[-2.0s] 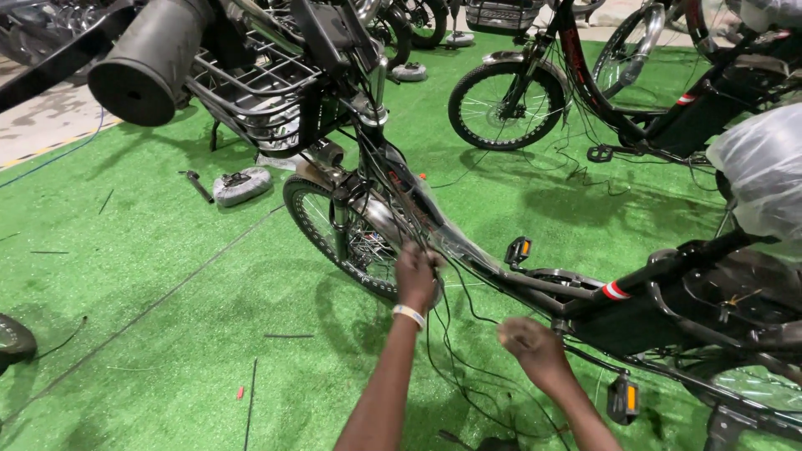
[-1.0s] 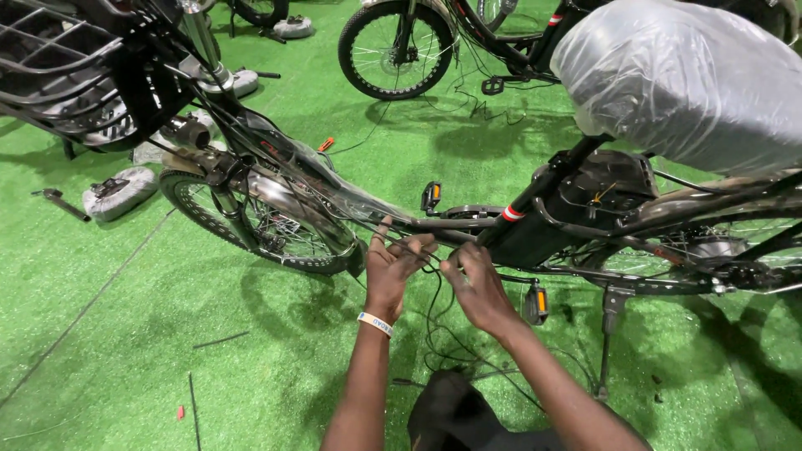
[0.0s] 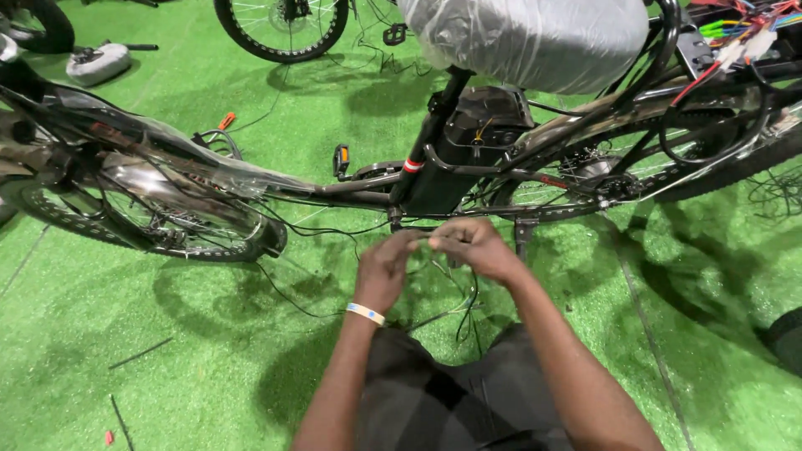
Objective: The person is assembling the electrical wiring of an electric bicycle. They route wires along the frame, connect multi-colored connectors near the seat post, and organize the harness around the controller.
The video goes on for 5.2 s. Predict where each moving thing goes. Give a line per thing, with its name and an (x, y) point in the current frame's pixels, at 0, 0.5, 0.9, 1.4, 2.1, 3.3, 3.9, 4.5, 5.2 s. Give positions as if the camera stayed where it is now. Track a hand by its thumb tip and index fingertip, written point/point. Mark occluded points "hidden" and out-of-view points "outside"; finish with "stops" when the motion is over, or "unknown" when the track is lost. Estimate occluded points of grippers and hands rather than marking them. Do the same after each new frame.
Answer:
thin black cable: (357, 238) (382, 253) (377, 264) (380, 267) (385, 249) (429, 246) (408, 226) (505, 161) (634, 75)
left hand: (410, 245)/(418, 236) (368, 268)/(375, 254) (477, 234)/(479, 232) (468, 236)/(470, 235) (454, 227)/(460, 232) (543, 226)/(547, 218) (488, 205)/(487, 197) (619, 118)/(616, 114) (612, 61)/(608, 62)
right hand: (434, 245)/(433, 241) (490, 256)/(486, 251) (480, 234)/(480, 251) (492, 227)/(494, 233) (471, 204)/(476, 203) (566, 194)/(557, 198) (547, 162)/(550, 165) (630, 126)/(628, 124) outside

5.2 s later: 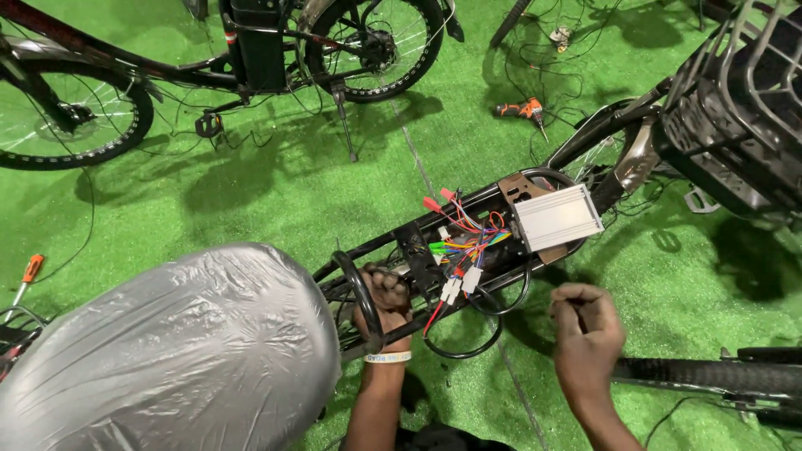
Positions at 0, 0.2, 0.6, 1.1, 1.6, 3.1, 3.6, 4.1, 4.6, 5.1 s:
thin black cable: (395, 283) (402, 290) (386, 281) (384, 295) (419, 278) (415, 280) (417, 292) (433, 339) (401, 266) hidden
multi-colored wire harness with connectors: (471, 243) (471, 243) (471, 243) (471, 243) (471, 243) (471, 243) (471, 243) (469, 229) (448, 217) (466, 215)
thick black looped cable with red lead and white plug: (466, 353) (466, 353) (466, 353) (466, 353) (466, 353) (466, 353) (466, 353) (466, 353) (464, 352) (434, 362)
left hand: (368, 276)/(369, 269) (378, 280)/(374, 268) (372, 298)/(389, 289) (398, 371)/(401, 345) (403, 299)/(401, 301) (414, 317)/(404, 280) (418, 311)/(405, 291) (403, 274)/(406, 265) (398, 276)/(399, 259) (400, 303)/(394, 270)
right hand: (550, 305)/(552, 294) (457, 293)/(450, 278) (389, 284)/(388, 276) (396, 261)/(386, 239) (468, 270)/(462, 258) (465, 296)/(459, 286) (488, 287)/(475, 280) (454, 290)/(449, 264) (443, 223)/(460, 199) (437, 323)/(444, 288)

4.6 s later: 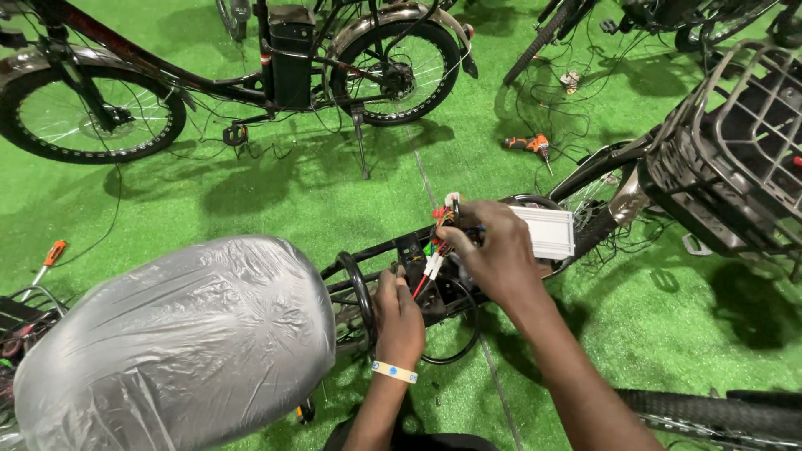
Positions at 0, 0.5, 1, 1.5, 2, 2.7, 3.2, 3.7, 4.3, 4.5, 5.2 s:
thin black cable: (403, 271) hidden hidden hidden hidden hidden (425, 288) (433, 266) (427, 252) (425, 247) (417, 229)
thick black looped cable with red lead and white plug: (456, 356) (427, 356) (456, 343) (480, 248) (515, 303) (517, 313) (517, 313) (517, 313) (497, 368) (454, 345) (454, 345)
left hand: (400, 278)/(402, 265) (400, 305)/(397, 274) (409, 302)/(405, 284) (416, 280)/(416, 279) (415, 293)/(404, 280) (416, 314)/(404, 278) (413, 294)/(425, 281) (420, 272)/(416, 260) (448, 284)/(446, 256) (421, 263)/(427, 247) (407, 232)/(418, 235)
right hand: (443, 231)/(460, 212) (432, 321)/(441, 290) (437, 326)/(445, 276) (479, 262)/(479, 249) (445, 287)/(446, 274) (450, 284)/(448, 275) (451, 285)/(447, 272) (473, 274)/(468, 266) (464, 408)/(452, 365) (516, 324)/(525, 327) (456, 233)/(446, 218)

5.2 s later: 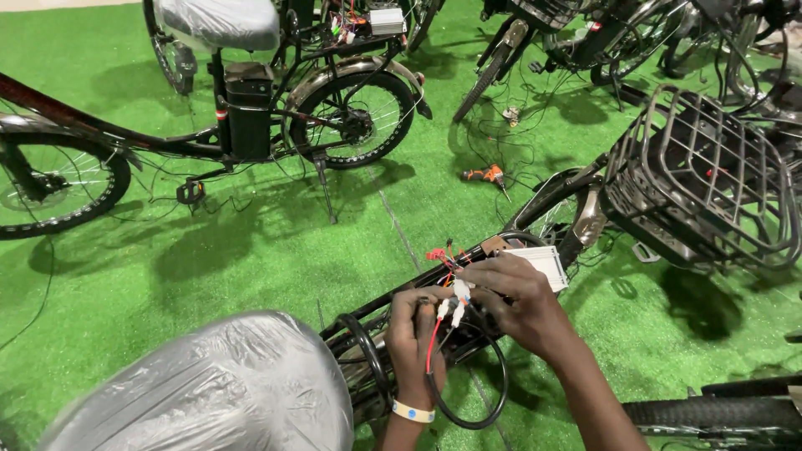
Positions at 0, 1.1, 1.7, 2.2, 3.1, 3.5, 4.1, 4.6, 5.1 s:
thin black cable: (439, 296) (459, 303) (431, 303) (421, 306) (439, 295) (442, 296) (443, 303) stops
multi-colored wire harness with connectors: (456, 278) (468, 286) (466, 288) (448, 291) (455, 293) (455, 291) (454, 297) stops
left hand: (431, 302)/(439, 301) (455, 312)/(457, 298) (438, 308)/(438, 297) (432, 310)/(432, 301) (440, 309)/(438, 300) (441, 310)/(441, 301) (440, 314)/(439, 302) (443, 318)/(444, 309) (443, 320)/(443, 310)
right hand: (472, 292)/(460, 278) (480, 310)/(473, 292) (509, 294)/(486, 279) (458, 310)/(448, 298) (461, 304)/(457, 296) (462, 297)/(457, 293) (460, 305)/(455, 298) (459, 308)/(453, 308) (459, 309)/(452, 306)

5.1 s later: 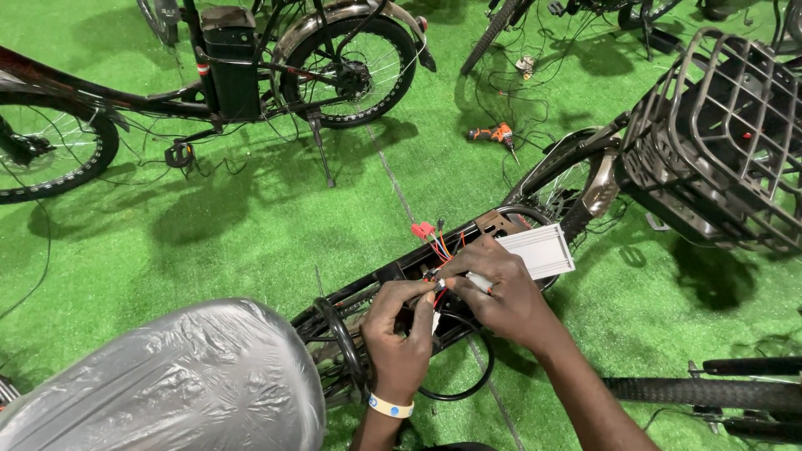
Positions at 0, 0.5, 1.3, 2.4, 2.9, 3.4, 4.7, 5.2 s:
thin black cable: (434, 284) (431, 287) (433, 284) (432, 287) (435, 287) (440, 283) (454, 330) (439, 311)
multi-colored wire harness with connectors: (445, 276) (444, 276) (444, 274) (445, 275) (449, 276) (455, 270) (466, 291) (455, 271)
left hand: (432, 299)/(432, 289) (433, 301)/(433, 290) (434, 302)/(434, 292) (430, 301)/(432, 290) (431, 301)/(435, 289) (437, 295)/(435, 286) (458, 340)/(446, 339) (440, 323)/(435, 314)
right hand: (450, 287)/(444, 284) (453, 291)/(444, 284) (447, 287)/(444, 283) (451, 292)/(445, 283) (450, 290)/(444, 286) (457, 282)/(451, 266) (504, 316)/(505, 305) (440, 232)/(441, 226)

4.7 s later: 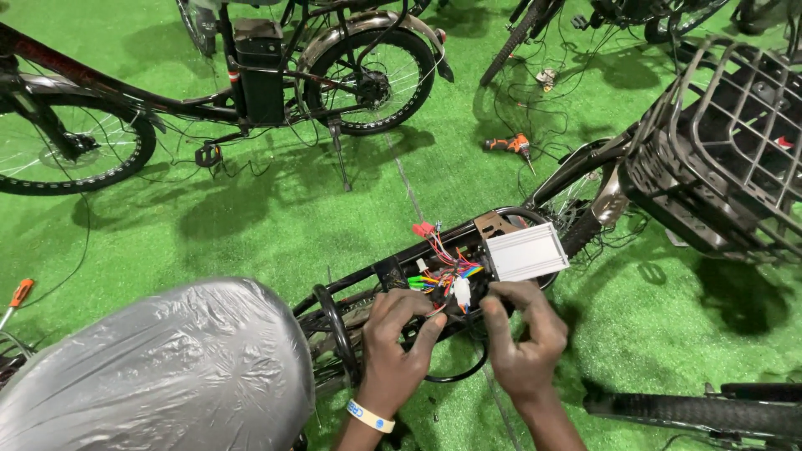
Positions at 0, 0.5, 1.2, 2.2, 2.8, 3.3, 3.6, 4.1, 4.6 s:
thin black cable: (439, 309) (427, 292) (416, 285) (205, 433) (205, 433) (205, 433) (205, 433) outside outside
multi-colored wire harness with connectors: (451, 273) (445, 257) (326, 396) stops
left hand: (441, 318)/(431, 318) (426, 302)/(423, 295) (411, 294)/(417, 283) outside/(304, 430) outside outside outside outside outside
right hand: (485, 297)/(487, 288) (435, 221)/(436, 216) (521, 204)/(504, 200) (329, 445)/(329, 432) (277, 410)/(298, 365) (287, 408)/(308, 368) (298, 399)/(313, 361) (303, 402)/(319, 363) outside

